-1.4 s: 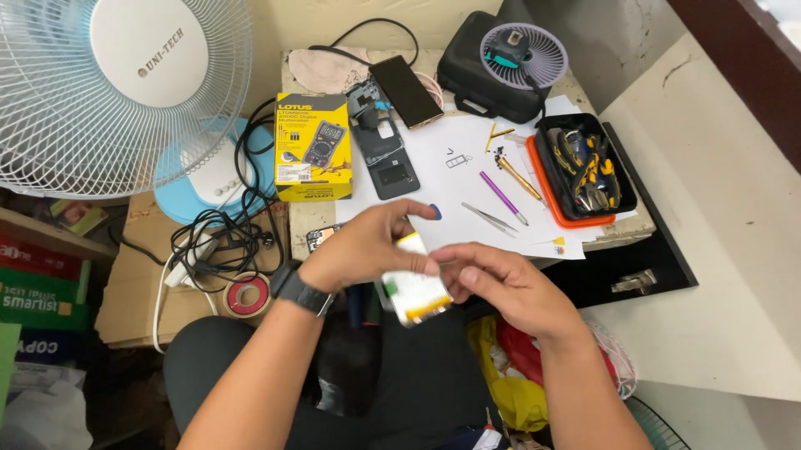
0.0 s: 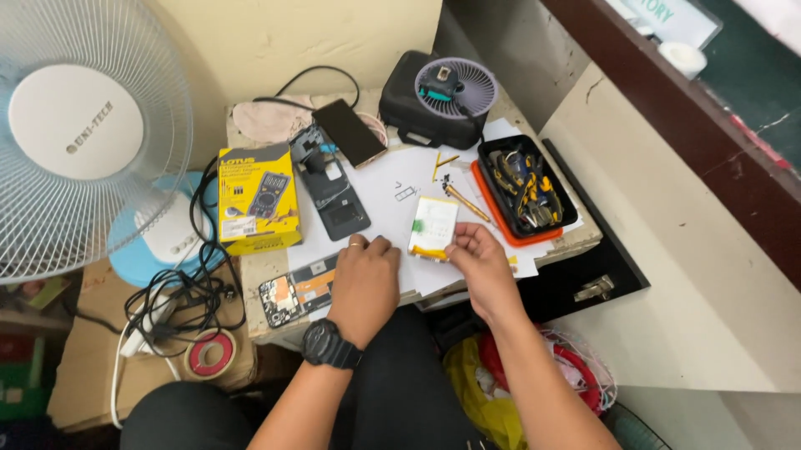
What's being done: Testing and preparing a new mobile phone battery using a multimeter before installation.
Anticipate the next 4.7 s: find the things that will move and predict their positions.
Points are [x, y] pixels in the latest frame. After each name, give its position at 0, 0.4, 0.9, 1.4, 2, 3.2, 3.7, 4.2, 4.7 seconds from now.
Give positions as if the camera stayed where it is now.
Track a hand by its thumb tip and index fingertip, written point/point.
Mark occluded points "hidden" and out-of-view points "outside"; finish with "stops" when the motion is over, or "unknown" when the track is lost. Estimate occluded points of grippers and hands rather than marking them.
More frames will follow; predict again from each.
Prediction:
white and yellow phone battery: [433, 228] [409, 257] [405, 254] stops
yellow multimeter box: [258, 198] [258, 198] [258, 198] [258, 198] [258, 198] [257, 197] [251, 220] [256, 231] [253, 234]
left hand: [387, 267]/[395, 258] [367, 290]/[383, 256] [383, 302]/[399, 270] [385, 304]/[400, 276] [313, 354]/[319, 334] [210, 215]/[212, 224] [200, 248]/[191, 234] [223, 285]/[202, 239] [217, 292]/[239, 264]
right hand: [446, 249]/[452, 230] [435, 267]/[432, 246] [434, 263]/[424, 257] [445, 267]/[433, 264] [421, 293]/[411, 289] [269, 251]/[268, 211] [261, 235]/[295, 203] [303, 195]/[259, 216] [292, 248]/[306, 263]

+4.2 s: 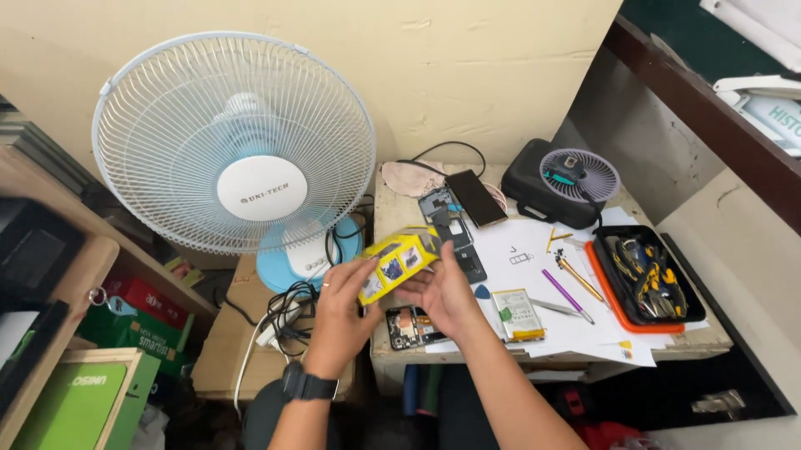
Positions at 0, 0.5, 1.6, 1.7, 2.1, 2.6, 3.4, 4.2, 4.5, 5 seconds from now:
yellow multimeter box: [398, 264] [390, 266] [402, 255] [404, 251] [407, 247] [408, 244] [410, 245] [415, 243] [421, 242] [421, 238]
left hand: [376, 301]/[376, 260] [361, 307]/[386, 288] [382, 264]/[369, 242] [382, 264]/[367, 236] [380, 268]/[360, 235] [381, 264]/[365, 237] [385, 265]/[357, 240] [390, 255]/[369, 237] [398, 257]/[373, 237] [383, 256]/[376, 238]
right hand: [449, 242]/[406, 252] [428, 284]/[431, 299] [443, 269]/[432, 265] [443, 266]/[433, 263] [454, 207]/[450, 208] [437, 177]/[442, 143] [444, 222]/[443, 217] [456, 244]/[454, 229] [462, 243]/[461, 231] [440, 258]/[428, 251]

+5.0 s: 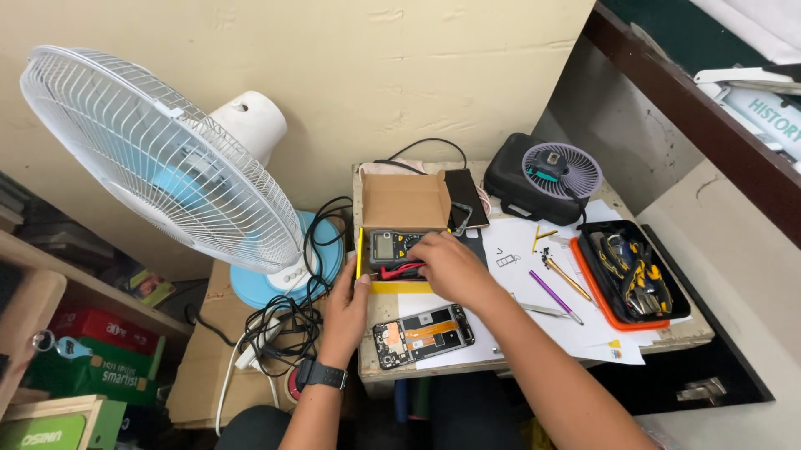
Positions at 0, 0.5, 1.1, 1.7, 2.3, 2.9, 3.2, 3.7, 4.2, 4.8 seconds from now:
red and black test leads: [400, 270] [400, 268] [454, 262] [494, 300] [505, 290] [516, 353] [491, 445] [471, 401] [521, 393] outside
left hand: [365, 276]/[356, 254] [365, 277]/[356, 254] [360, 305]/[348, 279] [400, 302]/[413, 278] [439, 320]/[436, 302] [431, 360]/[441, 368] outside outside outside [449, 421]/[455, 381]
right hand: [424, 270]/[412, 263] [416, 266]/[415, 262] [459, 248]/[461, 246] [487, 279]/[490, 262] [500, 258]/[487, 249] [502, 311]/[487, 296] [493, 402]/[470, 372] [538, 418]/[480, 335] [571, 350]/[550, 346] [480, 382]/[473, 355]

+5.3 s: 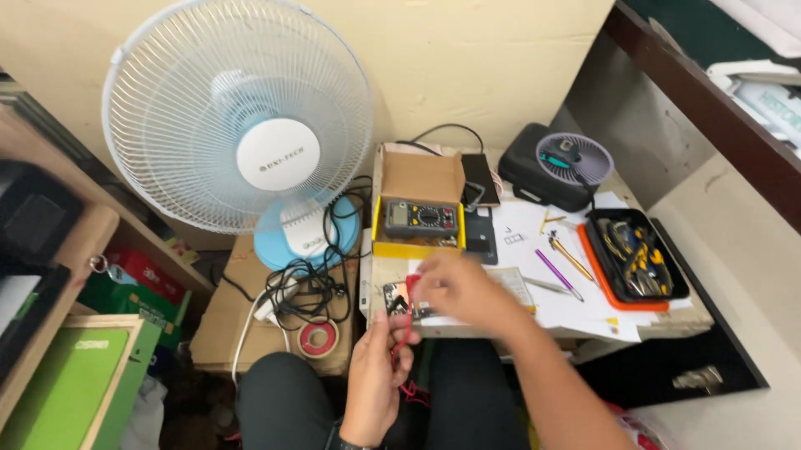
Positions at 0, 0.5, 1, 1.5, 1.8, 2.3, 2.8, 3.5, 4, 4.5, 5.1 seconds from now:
red and black test leads: [405, 328] [359, 334] [362, 335] [362, 334] [365, 332] [349, 340] [349, 346] [333, 351] [338, 352] [360, 341] [378, 318]
grey digital multimeter: [421, 217] [412, 218] [415, 213] [429, 210] [441, 202] [420, 282] [412, 288] [383, 325] [389, 326] [410, 319] [425, 307]
opened phone with exposed internals: [419, 297] [419, 297] [419, 297] [419, 297] [419, 297] [419, 297] [419, 297] [432, 293] [429, 285] [565, 236] [509, 161]
left hand: [378, 312]/[409, 319] [382, 312]/[391, 311] [387, 315]/[392, 314] [388, 315]/[394, 315] [392, 313]/[399, 314] [376, 318]/[377, 306] [384, 321]/[378, 301] [370, 315]/[368, 305] [376, 316]/[371, 305] [399, 308]/[390, 298] [417, 296]/[402, 287]
right hand: [420, 288]/[415, 298] [412, 244]/[405, 203] [409, 236]/[409, 197] [420, 203]/[415, 195] [438, 185]/[435, 198] [420, 284]/[417, 253] [398, 301]/[414, 264] [432, 316]/[420, 277] [431, 308]/[421, 270] [561, 256]/[581, 221] [502, 168]/[517, 163]

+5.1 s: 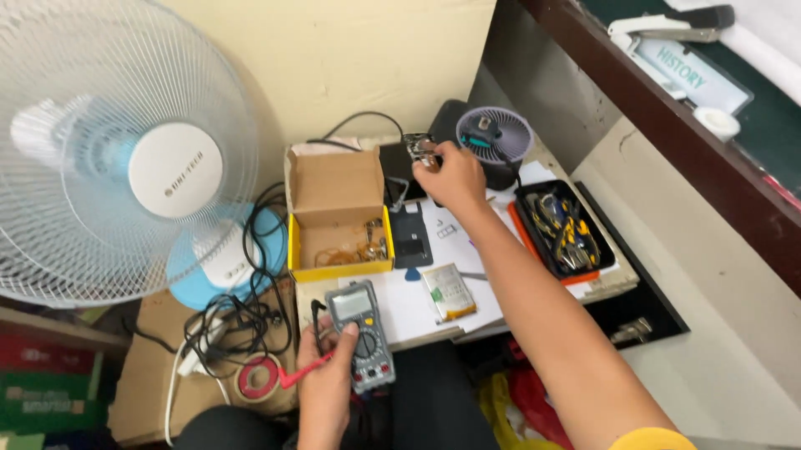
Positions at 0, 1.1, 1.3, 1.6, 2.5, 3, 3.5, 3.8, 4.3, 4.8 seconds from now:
red and black test leads: [309, 360] [325, 306] [319, 305] [318, 302] [316, 360] [317, 372] [321, 410] [354, 448] [379, 438] [363, 421]
grey digital multimeter: [360, 335] [365, 314] [359, 315] [357, 309] [353, 319] stops
opened phone with exposed internals: [425, 154] [546, 197] [540, 195] [541, 192] [533, 213] stops
left hand: [348, 327]/[333, 316] [360, 309]/[340, 303] [357, 304]/[331, 307] [368, 297]/[348, 291] [334, 333]/[331, 320] [337, 340]/[334, 325] [344, 362]/[334, 339] [368, 387]/[366, 386] [388, 394]/[386, 398] [356, 398]/[363, 359]
right hand: [419, 163]/[436, 153] [518, 204]/[553, 197] [514, 205]/[546, 198] [513, 209]/[545, 192] [381, 335]/[367, 313] [361, 328]/[361, 317] [376, 334]/[362, 323] [388, 326]/[372, 320] [379, 384]/[370, 369] [393, 345]/[386, 335]

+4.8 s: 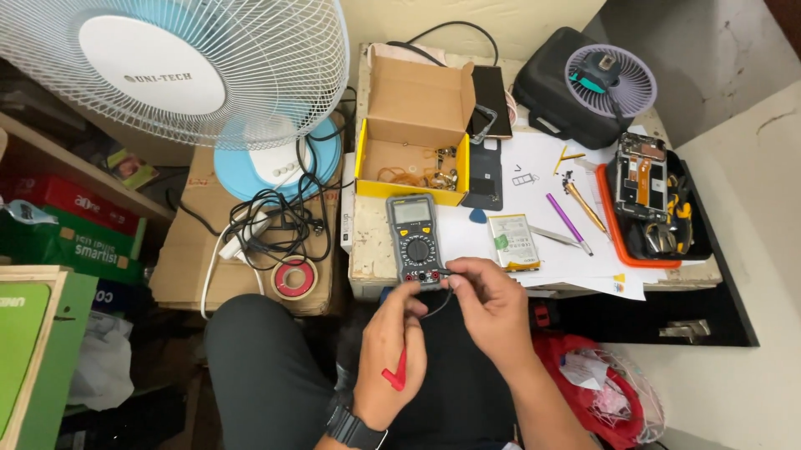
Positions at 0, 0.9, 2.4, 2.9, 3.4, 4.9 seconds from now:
red and black test leads: [409, 344] [396, 326] [417, 329] [435, 285] [430, 291] [431, 292]
left hand: [407, 321]/[420, 286] [411, 314]/[410, 256] [439, 336]/[407, 252] [453, 340]/[405, 250] [437, 323]/[410, 253] [420, 254]/[422, 242]
right hand: [453, 279]/[448, 268] [432, 276]/[424, 263] [421, 334]/[415, 319] [448, 277]/[443, 266] [439, 281]/[433, 271] [444, 267]/[434, 249]

